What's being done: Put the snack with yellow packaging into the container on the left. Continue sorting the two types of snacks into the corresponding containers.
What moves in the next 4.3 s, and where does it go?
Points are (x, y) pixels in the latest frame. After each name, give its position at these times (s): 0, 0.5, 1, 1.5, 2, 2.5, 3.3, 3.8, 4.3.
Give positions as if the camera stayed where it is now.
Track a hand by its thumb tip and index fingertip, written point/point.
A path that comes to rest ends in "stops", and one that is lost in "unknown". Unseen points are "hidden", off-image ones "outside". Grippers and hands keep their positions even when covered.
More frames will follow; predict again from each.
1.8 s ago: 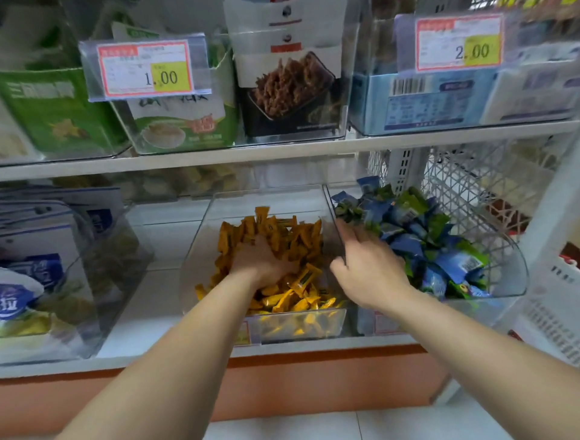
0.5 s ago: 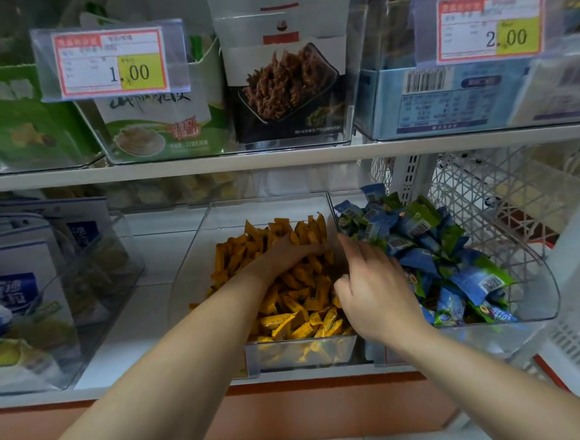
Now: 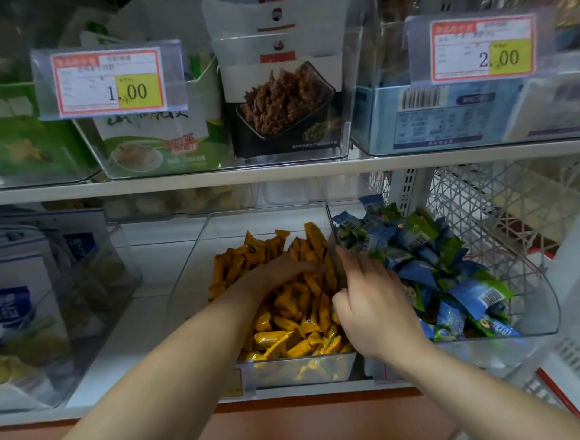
blue and green snack packet: hidden hidden hidden hidden (307, 271) (416, 229) hidden hidden hidden
left hand: (330, 267)/(326, 270) (282, 250)/(282, 236) (256, 261)/(267, 231) (269, 274)/(261, 265) (294, 264)/(290, 267) (297, 321)/(294, 306) outside outside outside
right hand: (340, 288)/(340, 246) (342, 286)/(342, 246) (341, 287)/(341, 247) (343, 286)/(342, 245) (303, 287)/(303, 242) (406, 234)/(394, 226) outside outside outside

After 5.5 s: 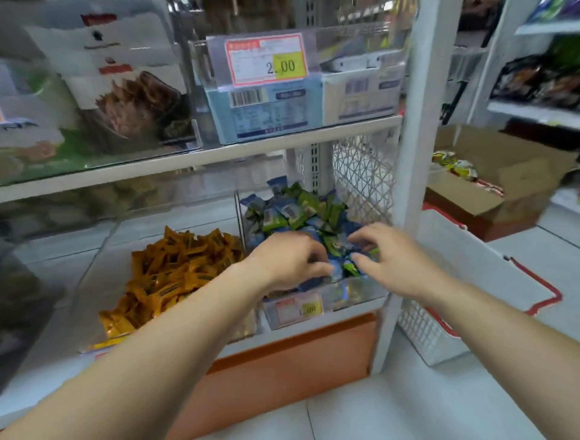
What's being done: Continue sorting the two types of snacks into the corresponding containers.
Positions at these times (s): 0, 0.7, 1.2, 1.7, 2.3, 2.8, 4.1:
yellow snack packet: hidden hidden (353, 288) (353, 288) (353, 288) (363, 285) (333, 236)
left hand: (335, 269)/(326, 264) (331, 259)/(335, 253) (340, 307)/(331, 277) (350, 303)/(340, 274) (373, 317)/(364, 265) (371, 310)/(371, 269) (344, 235)/(341, 231)
right hand: (351, 257)/(347, 245) (361, 272)/(354, 269) (348, 266)/(360, 272) (354, 265)/(356, 275) (377, 256)/(363, 260) (382, 281)/(365, 272) (329, 261)/(335, 223)

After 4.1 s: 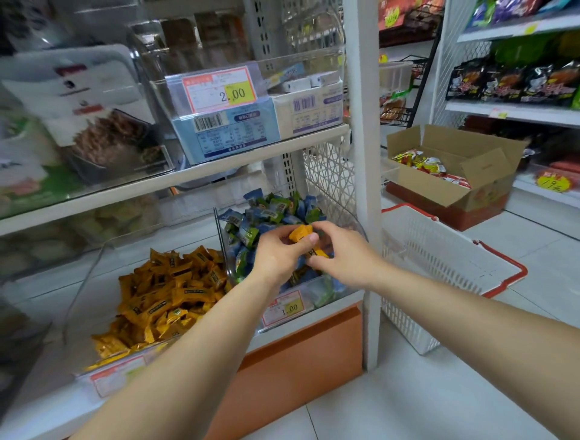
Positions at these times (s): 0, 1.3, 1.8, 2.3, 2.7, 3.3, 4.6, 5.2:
bunch of yellow snack packets: hidden hidden hidden (269, 270) (269, 270) (272, 271) (259, 238) (252, 220)
left hand: (315, 235)/(312, 231) (287, 298)/(279, 279) (275, 291)/(270, 282) (275, 291)/(271, 285) (274, 289)/(272, 284) (273, 289)/(274, 283) (278, 244)/(267, 225) (273, 227)/(271, 224)
right hand: (304, 260)/(308, 226) (298, 271)/(304, 276) (290, 273)/(281, 269) (292, 256)/(288, 253) (282, 274)/(271, 251) (287, 292)/(275, 245) (280, 240)/(272, 236) (276, 213)/(281, 211)

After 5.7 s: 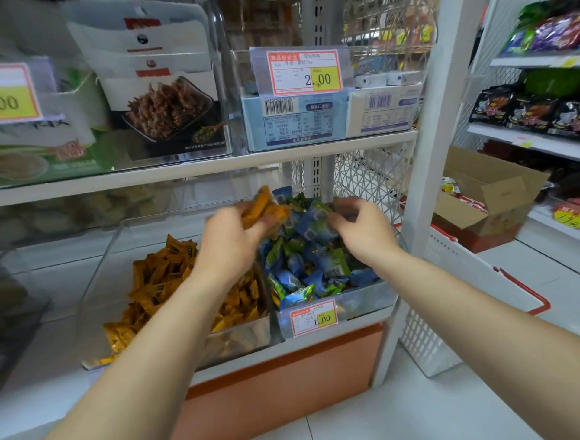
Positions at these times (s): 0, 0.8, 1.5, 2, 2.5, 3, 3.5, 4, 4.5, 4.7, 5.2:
yellow snack packet: hidden hidden (278, 302) (278, 298) (278, 294) (277, 289) (284, 253) (220, 246) hidden hidden hidden
left hand: (273, 214)/(268, 218) (271, 290)/(258, 259) (271, 295)/(259, 258) (270, 296)/(260, 261) (265, 293)/(261, 272) (267, 292)/(262, 273) (289, 266)/(271, 229) (232, 253)/(211, 223) outside/(324, 433) outside outside/(332, 438)
right hand: (330, 211)/(333, 202) (271, 309)/(271, 288) (293, 256)/(294, 253) (274, 307)/(272, 285) (272, 305)/(273, 288) (269, 299)/(272, 284) (277, 247)/(278, 236) (278, 239)/(280, 229) (362, 413)/(362, 407) outside/(372, 426) outside

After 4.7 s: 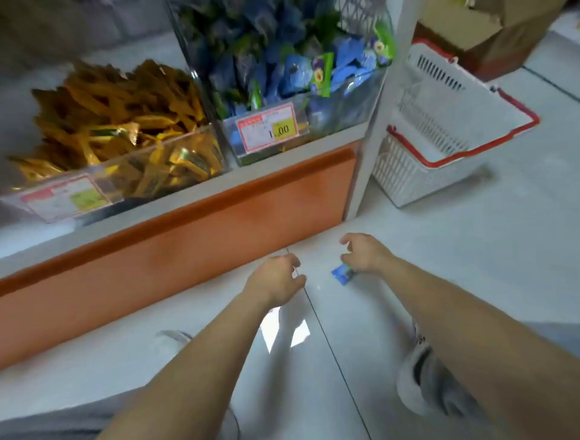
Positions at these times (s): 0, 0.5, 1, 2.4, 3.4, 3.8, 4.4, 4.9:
blue and green snack packet: (343, 273) (319, 268) (301, 157) hidden hidden hidden hidden hidden
bunch of yellow snack packets: hidden hidden hidden (259, 107) (260, 113) (258, 86) (255, 34) (227, 24)
left hand: (304, 275)/(298, 263) (314, 268)/(305, 255) (281, 153)/(269, 165) (236, 131)/(227, 122) (238, 135)/(231, 126) (237, 134)/(233, 121) (241, 75)/(233, 44) (237, 20)/outside
right hand: (345, 258)/(342, 244) (316, 283)/(324, 265) (314, 165)/(309, 140) (258, 140)/(260, 109) (248, 138)/(248, 122) (227, 103)/(243, 121) (224, 14)/(228, 12) outside

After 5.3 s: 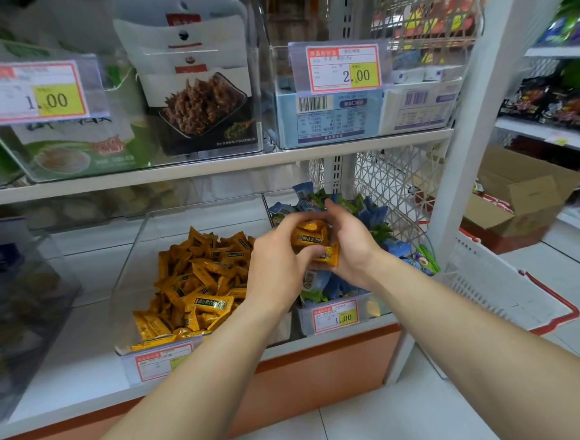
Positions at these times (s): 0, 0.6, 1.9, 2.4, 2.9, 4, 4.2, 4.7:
bunch of yellow snack packets: (314, 243) (223, 256) hidden hidden hidden hidden hidden hidden
yellow snack packet: hidden (348, 275) (379, 233) (387, 243) (373, 235) hidden hidden hidden
yellow snack packet: hidden hidden (369, 277) (354, 257) (339, 236) hidden hidden hidden
left hand: (322, 246)/(314, 211) (230, 257)/(224, 232) (358, 269)/(359, 254) (374, 278)/(365, 280) (325, 222)/(332, 225) (302, 276)/(279, 246) stops
right hand: (326, 202)/(299, 221) (330, 237)/(323, 233) (386, 234)/(381, 223) (398, 244)/(387, 234) (376, 239)/(373, 228) (287, 252)/(269, 212) (310, 261)/(297, 243) (288, 269)/(293, 250)

